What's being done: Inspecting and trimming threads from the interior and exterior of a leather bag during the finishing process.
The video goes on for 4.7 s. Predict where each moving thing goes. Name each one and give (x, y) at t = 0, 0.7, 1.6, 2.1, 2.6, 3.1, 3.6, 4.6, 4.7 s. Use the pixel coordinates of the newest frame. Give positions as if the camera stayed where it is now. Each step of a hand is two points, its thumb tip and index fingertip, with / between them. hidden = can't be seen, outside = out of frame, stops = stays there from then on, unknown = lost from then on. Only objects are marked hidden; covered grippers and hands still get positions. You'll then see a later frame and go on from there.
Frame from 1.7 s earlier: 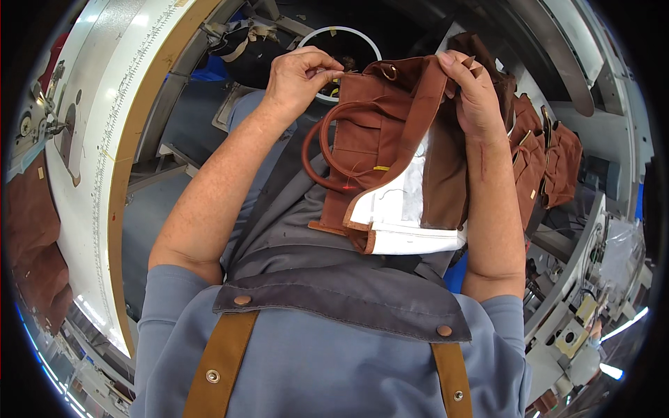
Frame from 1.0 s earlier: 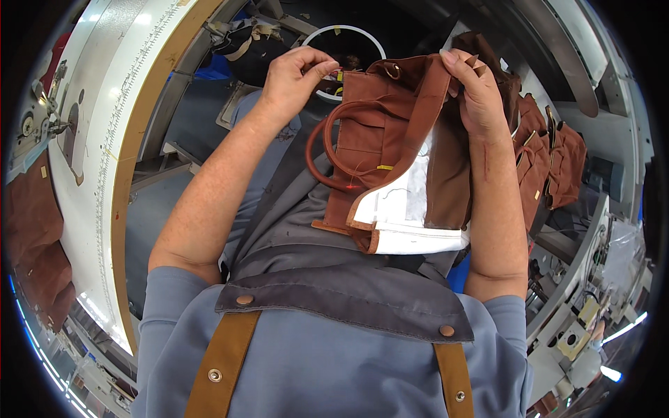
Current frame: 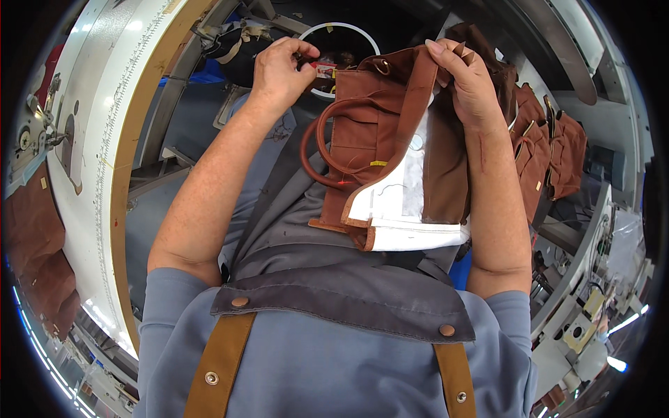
brown leather bag with white lining: (397, 152) (401, 158) (399, 150) (400, 162) (397, 157) (391, 150) (410, 148) (470, 155) (471, 155)
metal thread snips: (464, 53) (464, 51) (466, 54) (445, 67) (441, 110) (395, 238) (498, 209) (509, 183) (510, 183)
left hand: (312, 64)/(311, 57) (412, 93)/(401, 78) (185, 158)/(180, 150) (397, 131)/(375, 144) (275, 102)/(271, 88) (345, 184)/(333, 200) (307, 142)/(309, 158) (487, 140)/(478, 130) (486, 133)/(477, 126)
right hand: (429, 47)/(427, 58) (430, 46)/(430, 59) (429, 43)/(425, 56) (405, 56)/(411, 72) (400, 106)/(409, 110) (372, 260)/(385, 210) (453, 192)/(455, 178) (485, 159)/(481, 149) (485, 160)/(481, 149)

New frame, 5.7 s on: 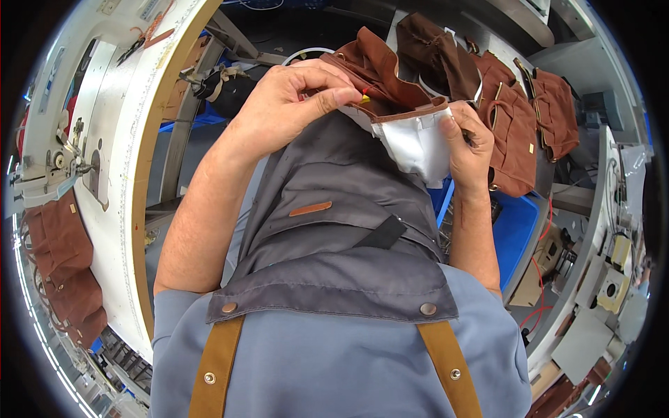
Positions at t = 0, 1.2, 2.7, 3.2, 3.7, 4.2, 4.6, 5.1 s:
brown leather bag with white lining: (395, 99) (378, 104) (377, 100) (387, 100) (412, 100) (411, 103) (395, 113) (412, 113)
metal thread snips: (468, 137) (462, 138) (462, 135) (470, 135) (494, 140) (493, 148) (483, 165) (465, 143)
left hand: (353, 97)/(356, 98) (335, 124)/(331, 119) (334, 110)/(335, 109) (300, 116)/(300, 111) (373, 99)/(362, 83) (328, 75)/(336, 105) (372, 117)/(380, 129) (391, 148)/(379, 159)
right hand: (437, 120)/(435, 113) (429, 125)/(425, 118) (429, 122)/(426, 114) (442, 121)/(436, 114) (475, 125)/(464, 119) (476, 132)/(469, 127) (465, 163)/(454, 136) (415, 125)/(431, 109)

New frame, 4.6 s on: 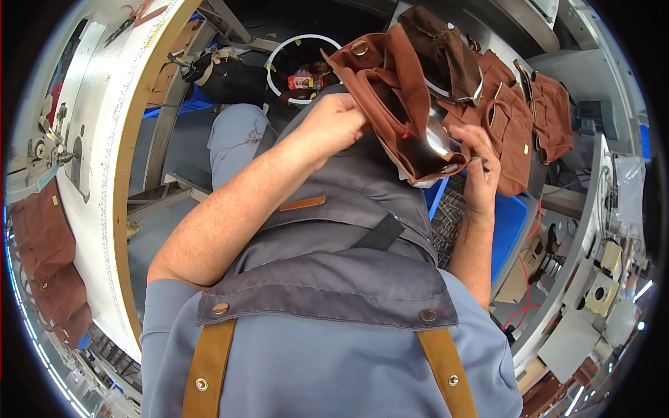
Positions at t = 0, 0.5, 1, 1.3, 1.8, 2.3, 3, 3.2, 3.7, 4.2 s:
brown leather bag with white lining: (397, 104) (415, 106) (391, 109) (387, 113) (386, 113) (387, 119) (386, 118) (389, 116) (391, 104) (382, 105)
metal thread snips: (484, 164) (468, 141) (450, 116) (445, 118) (444, 114) (443, 115) (442, 113) (445, 111) (444, 121) hidden
left hand: (372, 108)/(379, 121) (391, 141)/(377, 152) (354, 136)/(349, 139) (344, 120)/(343, 122) (346, 145)/(349, 118) (341, 131)/(337, 132) (377, 162)/(361, 175) (336, 153)/(329, 158) (309, 73)/(316, 96) (303, 56)/(302, 75)
right hand: (467, 161)/(456, 133) (419, 119)/(434, 104) (403, 117)/(411, 118) (398, 119)/(404, 116) (395, 116)/(402, 112) (396, 117)/(402, 112) (395, 115)/(400, 109) (399, 112)/(403, 105) (399, 120)/(407, 122) (387, 134)/(395, 131)

